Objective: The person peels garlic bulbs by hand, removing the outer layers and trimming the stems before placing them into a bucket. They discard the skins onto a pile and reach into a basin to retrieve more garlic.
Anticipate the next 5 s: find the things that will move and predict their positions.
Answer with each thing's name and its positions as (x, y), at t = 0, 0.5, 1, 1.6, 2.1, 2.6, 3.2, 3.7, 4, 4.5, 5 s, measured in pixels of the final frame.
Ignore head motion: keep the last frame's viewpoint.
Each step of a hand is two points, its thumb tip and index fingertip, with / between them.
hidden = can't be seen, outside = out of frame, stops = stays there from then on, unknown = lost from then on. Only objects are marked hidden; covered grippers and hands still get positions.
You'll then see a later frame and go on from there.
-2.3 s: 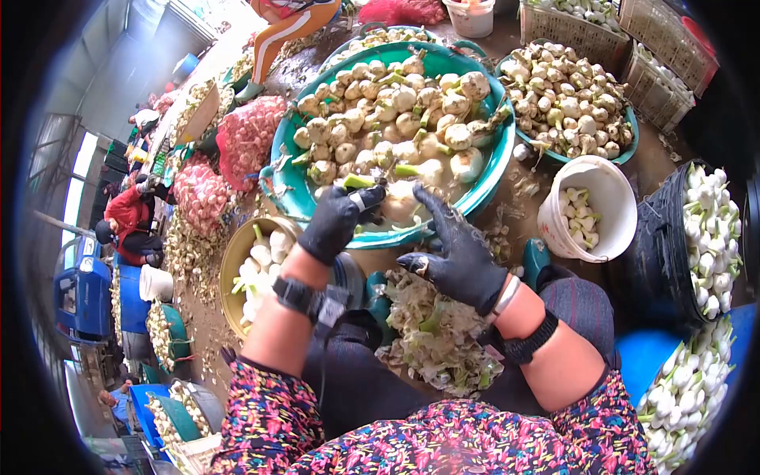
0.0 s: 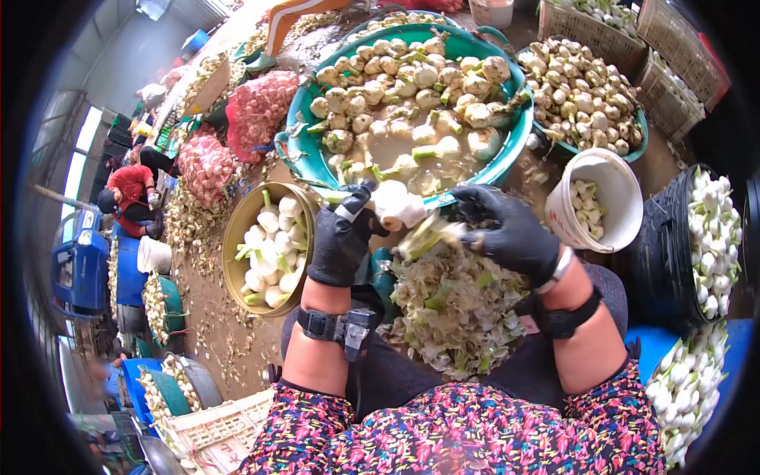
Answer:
garlic bulb with green stem: (395, 204) (396, 193) (352, 192) hidden hidden hidden hidden hidden hidden hidden hidden
garlic bulb with green stem: hidden hidden hidden hidden (438, 191) (435, 205) (439, 203) (431, 246) (437, 224) (386, 201) (285, 209)
left hand: (366, 201)/(376, 193) (350, 185)/(380, 179) (328, 200)/(334, 187) (394, 182)/(392, 157) (413, 196)/(418, 182) (410, 206)/(416, 196) (412, 215)/(416, 199) (412, 225)/(419, 211) (414, 229)/(420, 204) (365, 203)/(373, 188) (275, 201)/(278, 193)
right hand: (461, 230)/(462, 187) (476, 195)/(470, 198) (467, 224)/(456, 222) (448, 243)/(448, 225) (434, 217)/(439, 163) (437, 207)/(434, 185) (440, 208)/(435, 180) (442, 204)/(418, 230) (449, 196)/(426, 210) (432, 284)/(427, 271) (432, 286)/(432, 266)

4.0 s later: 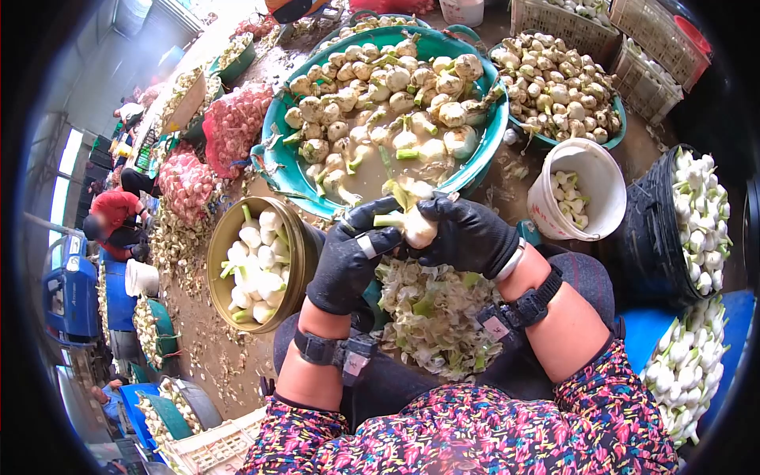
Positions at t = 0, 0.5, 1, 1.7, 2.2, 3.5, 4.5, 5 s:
garlic bulb with green stem: (417, 227) (363, 208) (263, 223) hidden hidden hidden hidden hidden
garlic bulb with green stem: hidden hidden hidden hidden (403, 207) (412, 235) (398, 224) (381, 218)
left hand: (394, 233)/(398, 208) (342, 211)/(349, 196) (254, 216)/(256, 207) (346, 179)/(347, 176) (372, 199)/(379, 197) (384, 232)/(389, 216) (385, 225)/(383, 204) (348, 205)/(358, 200)
right hand: (427, 198)/(405, 214) (417, 288)/(411, 274) (417, 289)/(416, 269) (423, 238)/(424, 214) (400, 227)/(404, 181) (415, 206)/(397, 215) (424, 234)/(420, 220) (426, 293)/(422, 287)

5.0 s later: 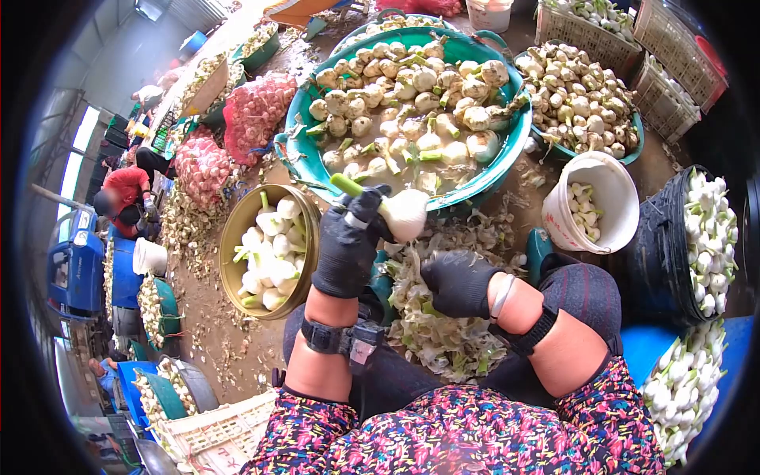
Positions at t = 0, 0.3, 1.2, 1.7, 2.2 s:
garlic bulb with green stem: hidden hidden (452, 178) (437, 196) (440, 201)
left hand: (373, 198)/(382, 195) (258, 209)/(257, 198) (419, 178)/(427, 171) (410, 205)/(413, 194) (409, 204)/(416, 196)
right hand: (441, 291)/(437, 285) (449, 305)/(447, 299) (453, 202)/(460, 146) (442, 204)/(438, 173) (445, 202)/(437, 179)

